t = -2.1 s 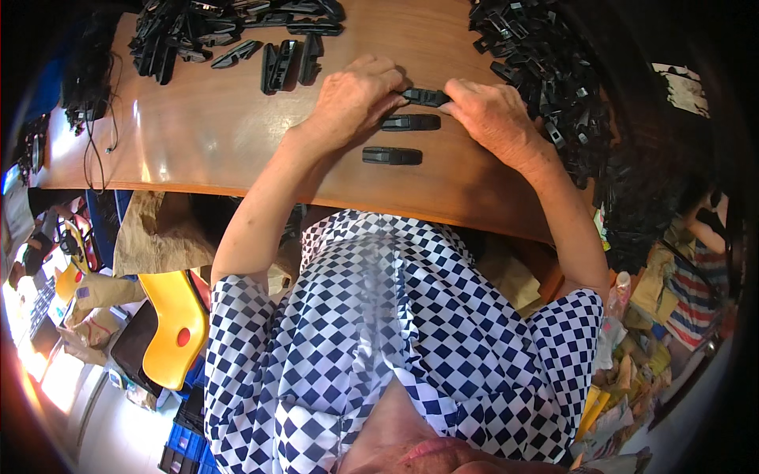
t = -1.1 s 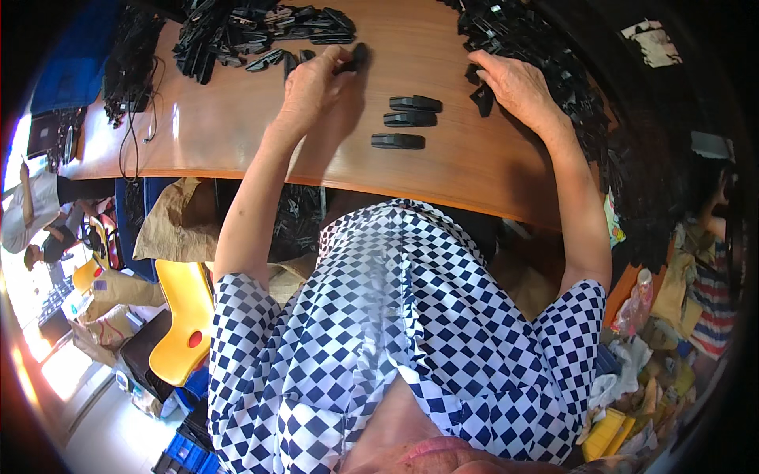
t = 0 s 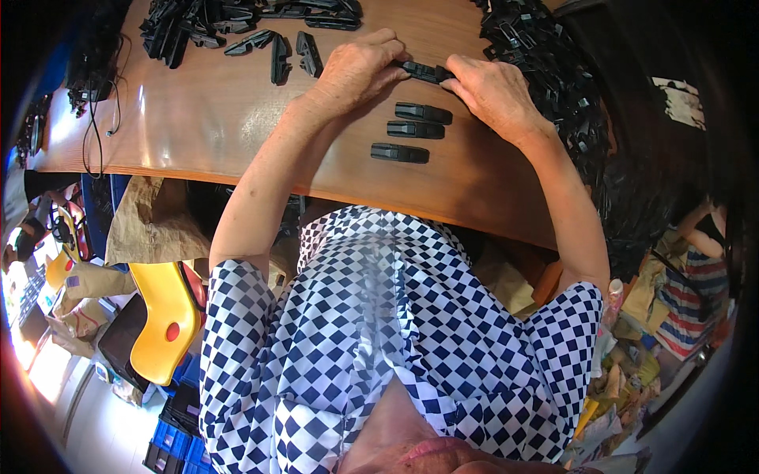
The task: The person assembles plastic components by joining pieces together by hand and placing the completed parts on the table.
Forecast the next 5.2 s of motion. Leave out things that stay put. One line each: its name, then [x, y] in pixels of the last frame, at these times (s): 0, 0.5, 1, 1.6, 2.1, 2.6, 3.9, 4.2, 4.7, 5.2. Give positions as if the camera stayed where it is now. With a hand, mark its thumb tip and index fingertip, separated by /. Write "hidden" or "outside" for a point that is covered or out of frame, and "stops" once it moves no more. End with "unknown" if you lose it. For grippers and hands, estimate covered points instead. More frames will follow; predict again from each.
black plastic clip: [421, 72] [426, 75] [422, 101] stops
black plastic clip: [280, 58] [280, 58] [277, 47] [418, 48] [415, 59] [405, 62] [425, 79] stops
black plastic clip: [310, 53] [310, 53] [310, 53] [310, 53] [310, 53] [310, 53] [429, 24] [434, 42] [440, 51] [436, 52]
small black plastic insert: hidden hidden [488, 89] [477, 69] [451, 62] hidden hidden hidden hidden hidden
small black plastic insert: hidden hidden hidden hidden hidden hidden [484, 72] [484, 87] [464, 56] hidden
left hand: [400, 73]/[403, 56] [406, 74]/[406, 59] [291, 57]/[284, 44] [409, 56]/[407, 37] [400, 69]/[400, 52] [401, 69]/[399, 54] [399, 28]/[400, 3] [420, 42]/[445, 15] [415, 55]/[425, 39] [416, 56]/[424, 42]
right hand: [445, 81]/[454, 71] [451, 64]/[457, 58] [489, 97]/[502, 94] [474, 76]/[484, 62] [456, 70]/[458, 55] [431, 71]/[440, 63] [472, 76]/[478, 63] [484, 94]/[490, 82] [463, 65]/[470, 55] [444, 59]/[459, 54]

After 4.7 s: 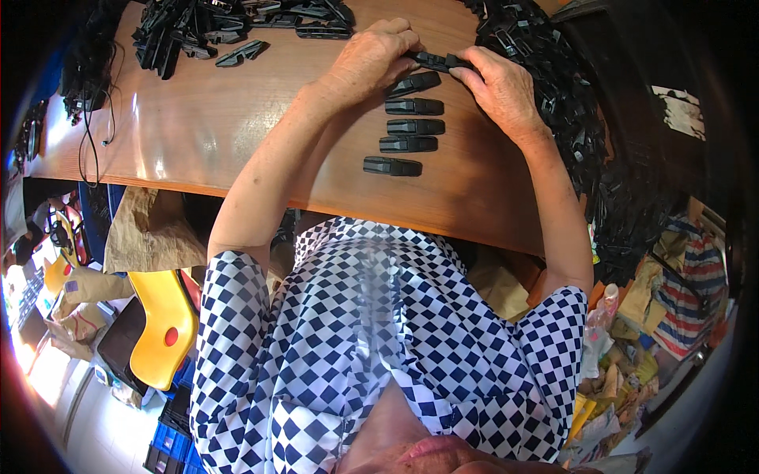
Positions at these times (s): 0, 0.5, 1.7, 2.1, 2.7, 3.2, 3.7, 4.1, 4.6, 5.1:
black plastic clip: [431, 60] [427, 60] [434, 97] stops
black plastic clip: [323, 31] [323, 31] [380, 52] [412, 52] [415, 61] [411, 56] [400, 55] [400, 47] [429, 73] [429, 73]
black plastic clip: [338, 11] [338, 11] [338, 11] [338, 11] [338, 11] [343, 13] [371, 20] [393, 28] [414, 35] [412, 42]
small black plastic insert: hidden hidden [443, 47] [451, 55] [431, 64] hidden hidden hidden hidden hidden
left hand: [408, 61]/[418, 45] [409, 62]/[417, 48] [374, 49]/[391, 38] [391, 48]/[405, 33] [399, 63]/[402, 46] [326, 9]/outside [374, 34]/[384, 26] [385, 30]/[377, 17] [400, 35]/[395, 19] [406, 53]/[402, 41]
right hand: [456, 70]/[463, 61] [438, 65]/[452, 59] [436, 52]/[435, 39] [448, 64]/[455, 51] [424, 69]/[443, 65] [489, 38]/[482, 29] [449, 51]/[462, 38] [461, 53]/[470, 45] [464, 50]/[473, 37] [441, 54]/[451, 43]

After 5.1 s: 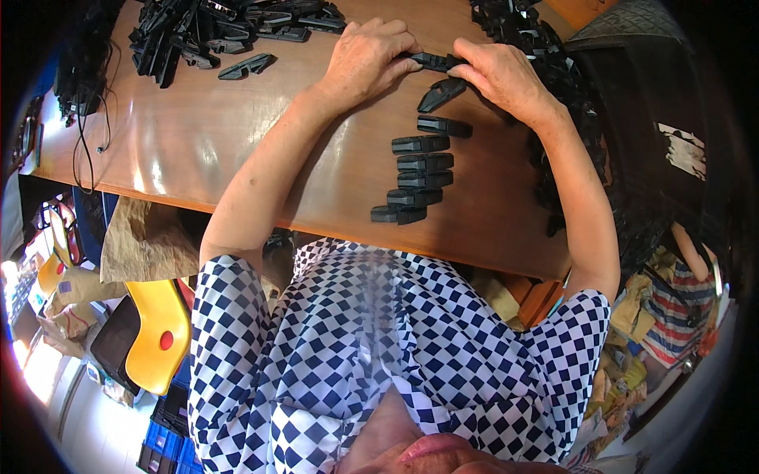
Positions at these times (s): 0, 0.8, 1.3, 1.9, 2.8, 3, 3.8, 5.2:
black plastic clip: [425, 162] [404, 129] hidden hidden hidden hidden hidden hidden
black plastic clip: [420, 145] [399, 112] hidden hidden hidden hidden hidden hidden
black plastic clip: [444, 126] [406, 87] hidden hidden hidden hidden hidden hidden
small black plastic insert: hidden hidden hidden hidden [441, 118] [443, 120] [410, 147] hidden
left hand: [416, 66]/[413, 52] [382, 165]/[401, 177] [271, 189]/[269, 168] [235, 95]/[229, 67] [379, 128]/[388, 111] [379, 134]/[384, 115] [382, 154]/[385, 134] [368, 115]/[372, 111]
right hand: [451, 68]/[462, 58] [419, 62]/[425, 41] [263, 175]/[254, 154] [496, 104]/[485, 83] [446, 127]/[450, 114] [442, 134]/[448, 119] [423, 152]/[428, 151] [450, 121]/[451, 108]

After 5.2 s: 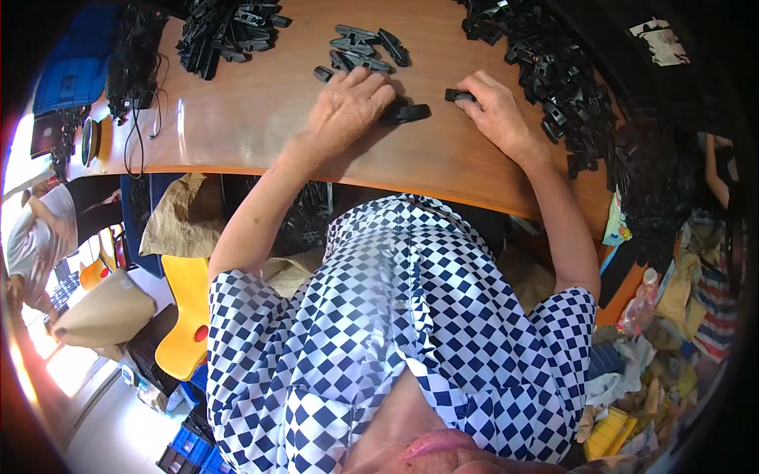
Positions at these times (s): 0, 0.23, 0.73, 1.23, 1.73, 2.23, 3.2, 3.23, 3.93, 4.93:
black plastic clip: [408, 114] [420, 123] [400, 137] [404, 144] stops
black plastic clip: hidden [398, 113] [391, 111] [391, 110] [406, 134] stops
black plastic clip: [326, 76] [329, 83] [329, 83] [329, 83] [329, 83] [328, 96] [413, 103] stops
small black plastic insert: [458, 95] [459, 95] [445, 133] [435, 122] hidden hidden hidden hidden hidden hidden
small black plastic insert: hidden hidden hidden hidden hidden hidden [467, 95] [464, 99] [453, 115] hidden
left hand: [380, 103]/[382, 98] [390, 129]/[390, 121] [396, 129]/[388, 113] [398, 133]/[392, 119] [373, 113]/[365, 96] [334, 105]/[320, 85] [407, 116]/[430, 103] [407, 115]/[429, 101] [411, 116]/[411, 102] [348, 83]/[349, 60]
right hand: [459, 101]/[458, 89] [464, 104]/[468, 92] [446, 143]/[451, 131] [448, 128]/[451, 119] [441, 106]/[446, 99] [484, 41]/[479, 33] [466, 105]/[475, 96] [464, 107]/[473, 98] [459, 126]/[469, 114] [470, 35]/[466, 27]

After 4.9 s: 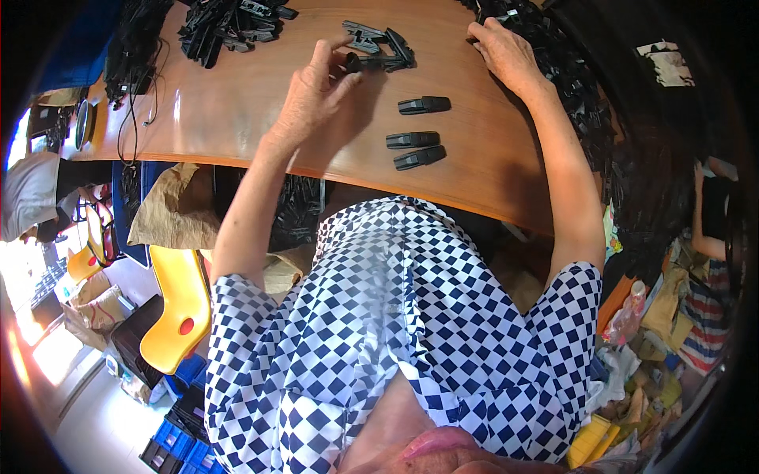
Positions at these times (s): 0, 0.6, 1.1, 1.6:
black plastic clip: [347, 62] [440, 91] stops
small black plastic insert: [474, 36] [480, 77] [469, 95] hidden
left hand: [353, 80]/[355, 56] [421, 94]/[422, 78] [426, 100]/[427, 89] [426, 103]/[425, 93]
right hand: [479, 40]/[476, 33] [474, 80]/[478, 69] [474, 102]/[475, 89] [457, 104]/[465, 96]

